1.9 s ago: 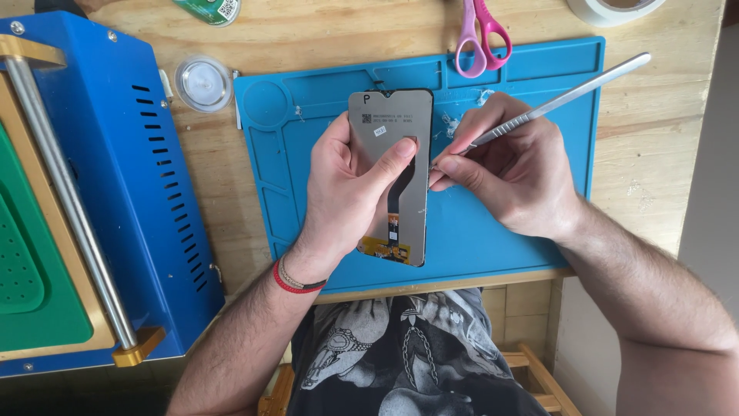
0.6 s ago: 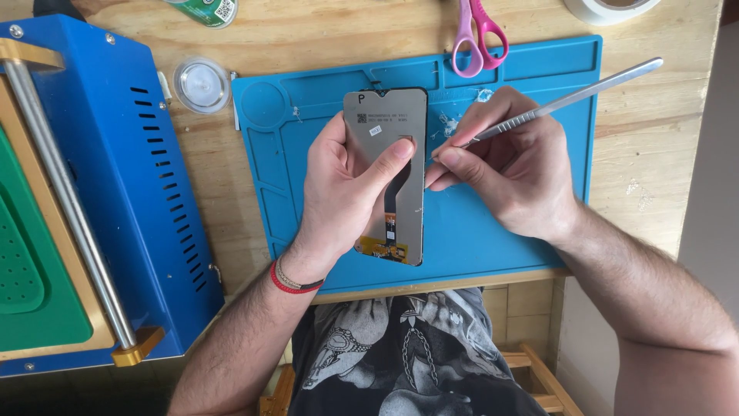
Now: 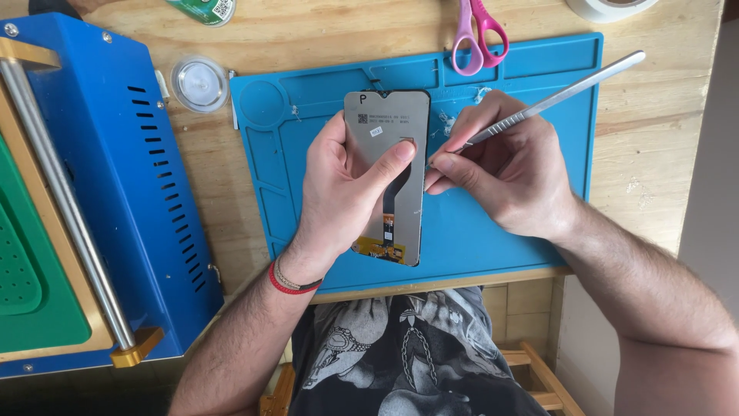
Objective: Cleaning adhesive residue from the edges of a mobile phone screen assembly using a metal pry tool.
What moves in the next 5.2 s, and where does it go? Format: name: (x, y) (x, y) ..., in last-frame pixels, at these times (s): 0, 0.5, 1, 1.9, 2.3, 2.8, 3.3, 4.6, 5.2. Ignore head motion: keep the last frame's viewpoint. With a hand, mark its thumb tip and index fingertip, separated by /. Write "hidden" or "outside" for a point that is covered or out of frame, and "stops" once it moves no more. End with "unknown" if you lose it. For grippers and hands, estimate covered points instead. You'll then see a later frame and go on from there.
phone screen assembly: (386, 177) (386, 179) (387, 180) (381, 174) (378, 171) (381, 170) (389, 170) (373, 169) (375, 165)
metal scalpel pry tool: (537, 109) (542, 110) (540, 112) (515, 147) (493, 182) (483, 184) (491, 155) (482, 169) (472, 161)
left hand: (409, 147)/(393, 124) (411, 148)/(397, 123) (411, 149)/(396, 122) (406, 157)/(382, 123) (405, 157)/(374, 131) (416, 162)/(378, 151) (413, 159)/(385, 133) (394, 147)/(369, 127) (396, 143)/(374, 128)
right hand: (437, 164)/(453, 150) (438, 155)/(454, 146) (437, 160)/(453, 149) (454, 140)/(429, 140) (427, 180)/(418, 175) (425, 170)/(431, 171) (445, 141)/(449, 157) (424, 182)/(424, 162) (431, 151)/(433, 160)

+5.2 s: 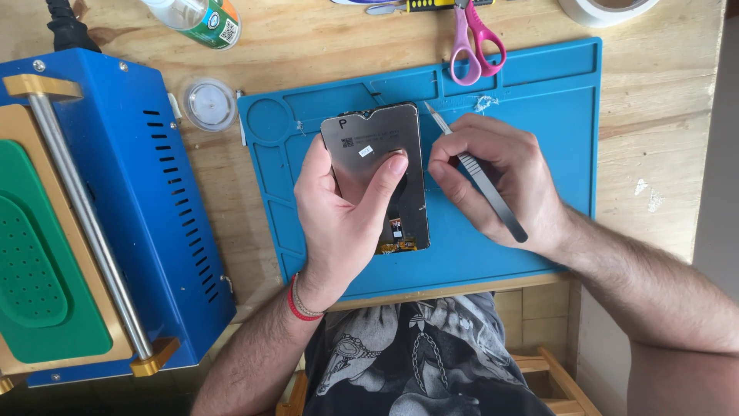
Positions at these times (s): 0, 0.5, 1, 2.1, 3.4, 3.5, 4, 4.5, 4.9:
metal scalpel pry tool: (475, 171) (516, 152) (544, 153) (549, 76) (521, 115) (524, 116) (525, 116) (522, 116) (512, 116)
left hand: (399, 156)/(377, 142) (382, 149)/(365, 137) (380, 149)/(363, 135) (388, 157)/(373, 137) (410, 168)/(374, 132) (410, 168)/(374, 132) (411, 164)/(374, 129) stops
right hand: (433, 162)/(436, 171) (445, 155)/(465, 148) (516, 127)/(441, 150) (525, 88)/(487, 110) (444, 172)/(450, 161) (443, 172)/(451, 161) (445, 162)/(454, 154) (439, 167)/(451, 157) (436, 168)/(446, 163)

